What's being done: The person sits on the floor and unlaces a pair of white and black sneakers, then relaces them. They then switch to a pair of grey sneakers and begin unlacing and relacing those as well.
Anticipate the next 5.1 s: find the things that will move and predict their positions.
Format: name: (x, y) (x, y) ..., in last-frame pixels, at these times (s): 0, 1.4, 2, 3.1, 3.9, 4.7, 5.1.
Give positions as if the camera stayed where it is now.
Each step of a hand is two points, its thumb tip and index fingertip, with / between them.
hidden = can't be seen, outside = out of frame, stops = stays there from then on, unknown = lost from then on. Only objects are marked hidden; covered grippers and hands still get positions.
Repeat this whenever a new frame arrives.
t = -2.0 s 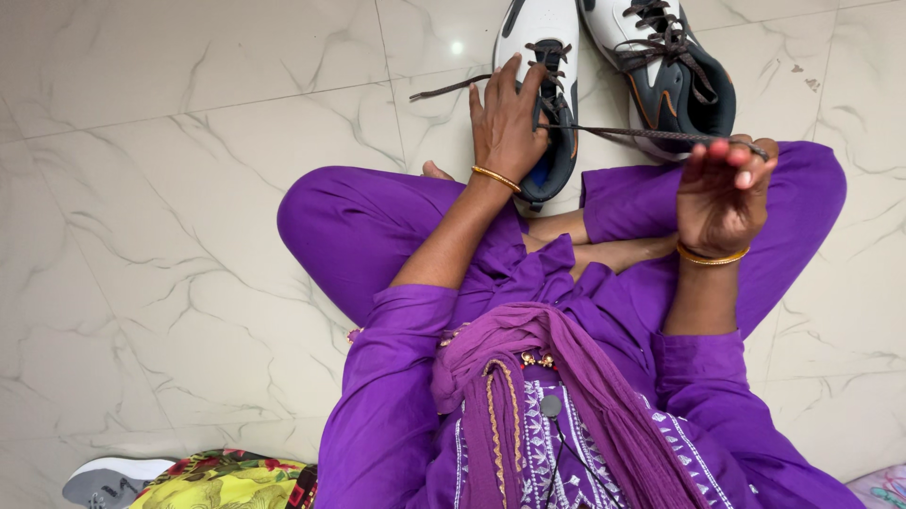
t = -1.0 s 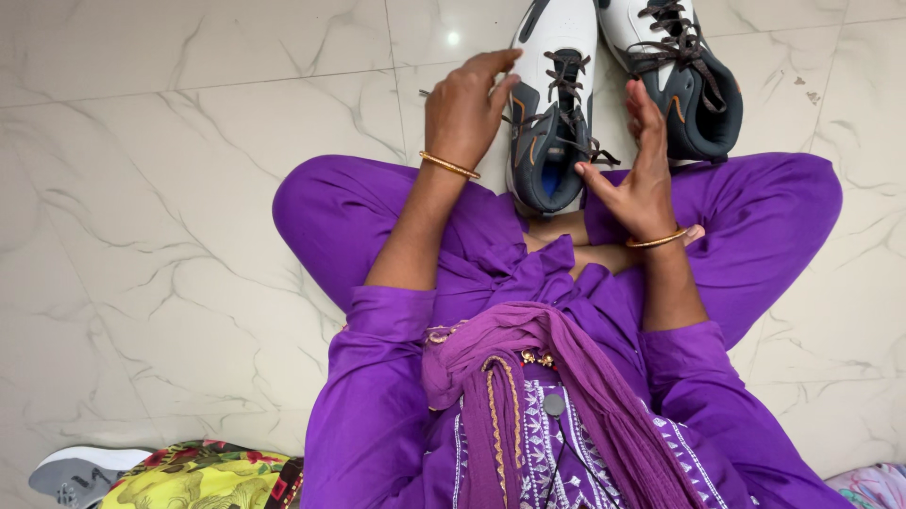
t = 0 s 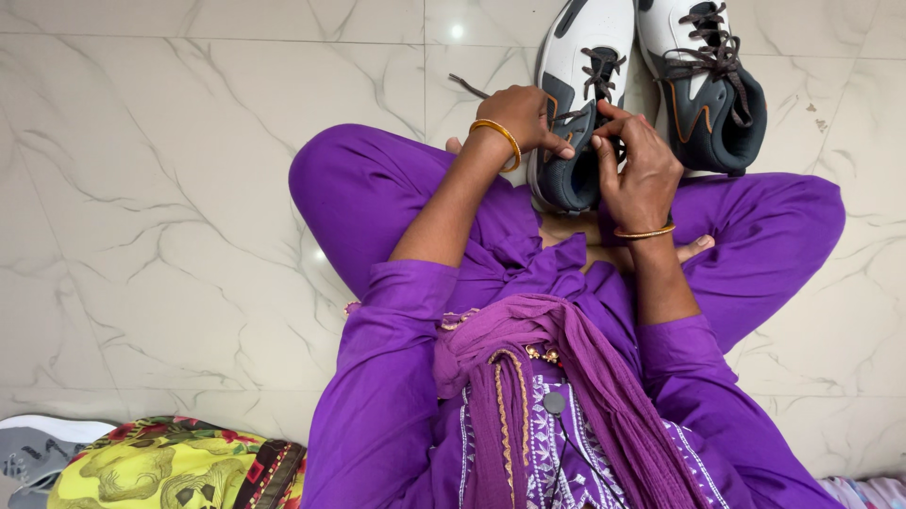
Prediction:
white and black sneaker: (583, 91) (573, 24) (550, 7) stops
white and black sneaker: (702, 75) (702, 75) (700, 49) (690, 65) (676, 80) stops
dark shoelace: (597, 82) outside outside stops
dark shoelace: (712, 52) (712, 52) (692, 35) (669, 39) (669, 51) (664, 52) (661, 50)
left hand: (565, 161)/(531, 135) (562, 39)/outside (643, 94)/(663, 68) (639, 136)/(655, 81) (655, 90)/(663, 72) (651, 93)/(649, 85) (654, 91)/(655, 79)
right hand: (599, 138)/(608, 135) (701, 126)/(700, 110) (724, 61)/(733, 41) (760, 38)/(749, 47) (682, 100)/(724, 48) (701, 90)/(698, 78) (699, 99)/(686, 88)

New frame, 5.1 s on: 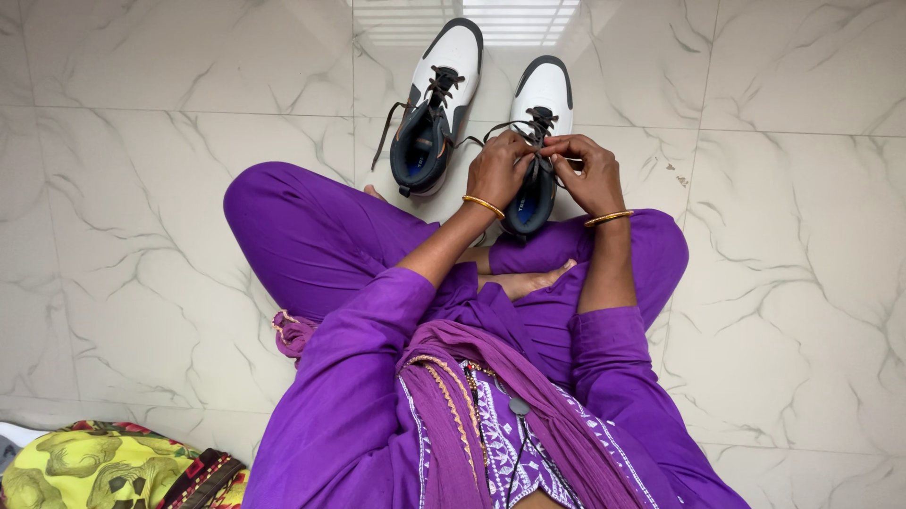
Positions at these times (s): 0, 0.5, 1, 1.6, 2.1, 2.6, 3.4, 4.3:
left hand: (531, 157)/(532, 150) (538, 153)/(535, 151) (540, 159)/(539, 154) (537, 154)/(536, 152) (536, 150)/(530, 140) (442, 77)/(439, 65) (528, 154)/(529, 150) (504, 110)/(503, 130)
right hand: (556, 156)/(545, 149) (547, 158)/(548, 153) (553, 156)/(555, 158) (551, 158)/(551, 152) (718, 143)/(696, 168) (789, 158)/(789, 132) (557, 150)/(553, 140) (539, 162)/(543, 150)

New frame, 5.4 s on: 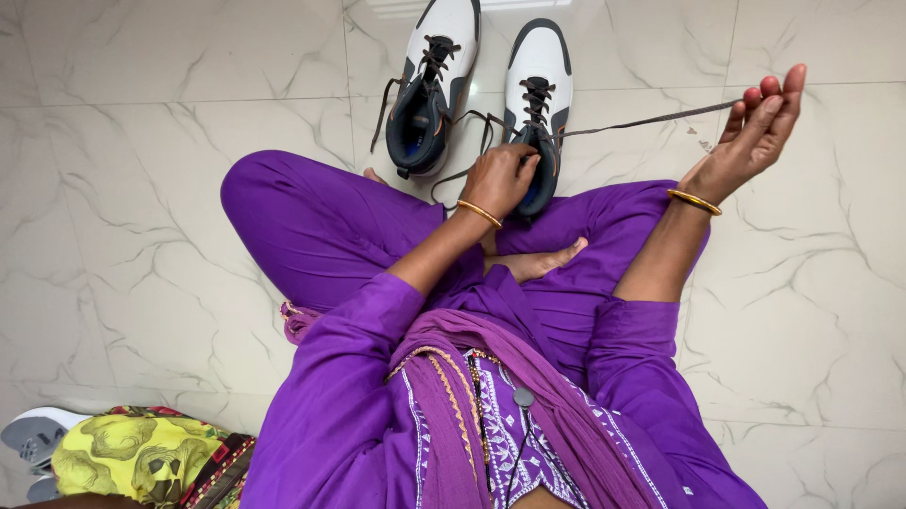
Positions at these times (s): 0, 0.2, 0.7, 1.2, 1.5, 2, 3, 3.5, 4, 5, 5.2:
left hand: (539, 157)/(535, 149) (544, 167)/(531, 145) (520, 162)/(497, 144) (511, 153)/(499, 149) (510, 150)/(501, 145) (510, 151)/(501, 146) (512, 154)/(505, 144) (513, 155)/(505, 146) (512, 155)/(506, 146) (509, 154)/(506, 137) (506, 152)/(506, 137)
right hand: (779, 98)/(803, 69) (707, 90)/(721, 57) (749, 109)/(770, 77) (529, 137)/(533, 131) (523, 150)/(528, 146) (518, 150)/(526, 148) (517, 155)/(532, 134) (518, 155)/(532, 134) (519, 157)/(527, 141) stops

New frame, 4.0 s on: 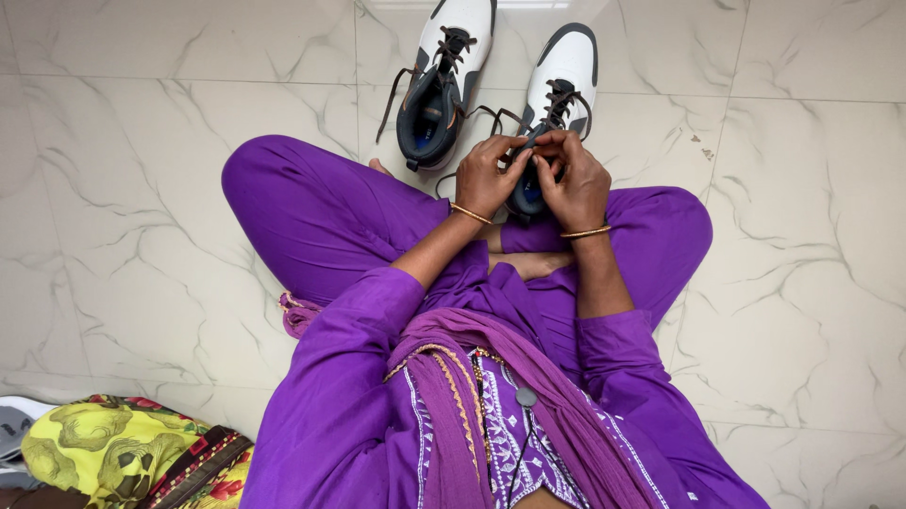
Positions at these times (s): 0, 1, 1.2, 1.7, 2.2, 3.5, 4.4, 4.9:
dark shoelace: (559, 105) (559, 101) (558, 101) (557, 105) (541, 119) (568, 108) (573, 117) (570, 118)
left hand: (528, 153)/(523, 143) (525, 152)/(524, 134) (523, 150)/(523, 134) (517, 140)/(516, 135) (379, 37)/(384, 33) (523, 111)/(527, 106) (617, 305)/(604, 277) (560, 173)/(545, 154)
right hand: (537, 156)/(547, 139) (542, 153)/(545, 145) (537, 150)/(545, 140) (530, 148)/(545, 136) (539, 156)/(548, 116) (550, 163)/(557, 128) (718, 148)/(715, 145) (858, 212)/(877, 183)

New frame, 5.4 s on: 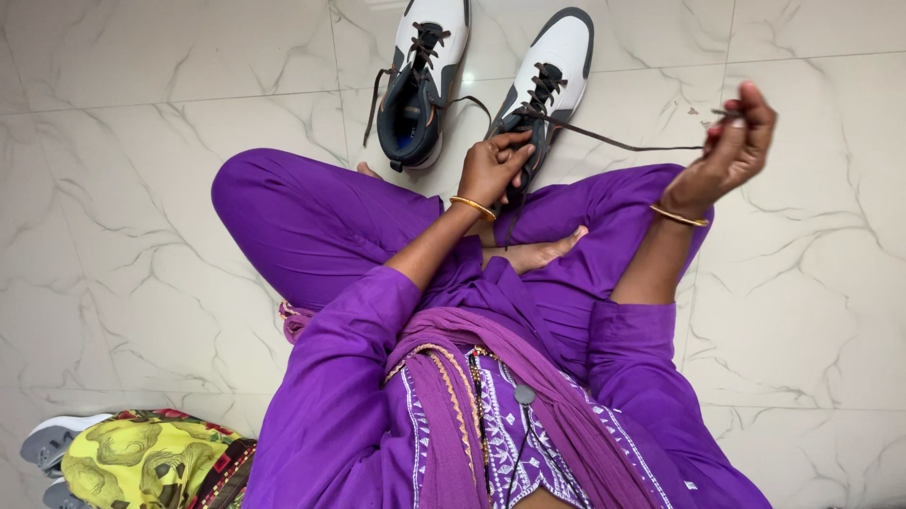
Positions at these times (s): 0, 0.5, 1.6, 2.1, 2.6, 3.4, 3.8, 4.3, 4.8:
left hand: (532, 148)/(531, 133) (508, 218)/(520, 186) (522, 141)/(525, 134) (517, 149)/(515, 141) (521, 152)/(514, 148) (520, 147)/(517, 149) (522, 154)/(519, 149) (516, 147)/(518, 142) (518, 151)/(521, 149)
right hand: (739, 117)/(747, 90) (508, 236)/(502, 243) (526, 154)/(544, 123) (524, 151)/(544, 128) stops

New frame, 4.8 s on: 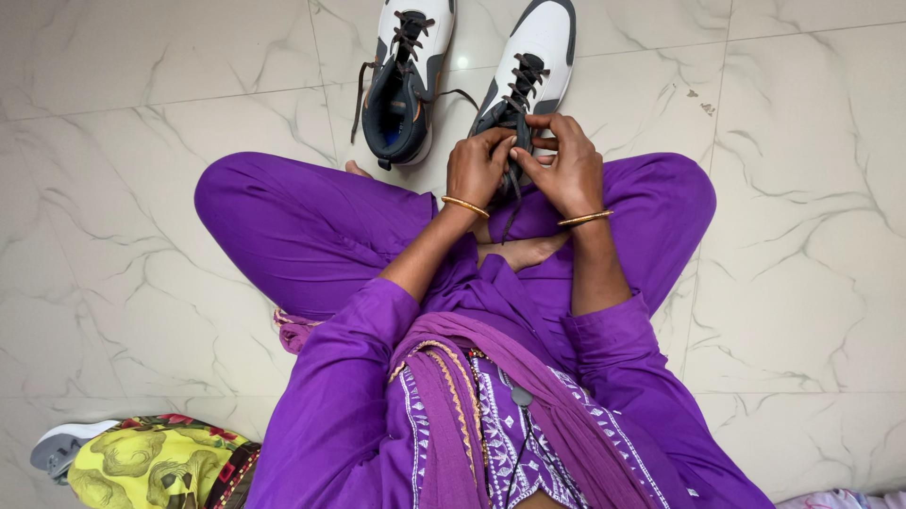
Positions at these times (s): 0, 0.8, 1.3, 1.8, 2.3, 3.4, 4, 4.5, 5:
white and black sneaker: (522, 95) (521, 94) (520, 94) (519, 100) (520, 115) (502, 107) (510, 116) (518, 110) (510, 111)
dark shoelace: (522, 88) (524, 87) (523, 88) (531, 109) (533, 124) (506, 100) (518, 111) stops
left hand: (509, 144)/(512, 142) (512, 151)/(516, 128) (514, 152)/(513, 125) (502, 162)/(509, 142) (492, 170)/(499, 150) (432, 197)/(443, 164) (500, 133)/(498, 108) (494, 121)/(511, 106) (509, 112)/(508, 111)
right hand: (513, 150)/(530, 124) (513, 151)/(532, 123) (530, 138)/(535, 128) (655, 95)/(672, 94) outside/(900, 236) (477, 177)/(487, 135) (539, 128)/(533, 128) (543, 138)/(541, 137) (549, 127)/(555, 127)

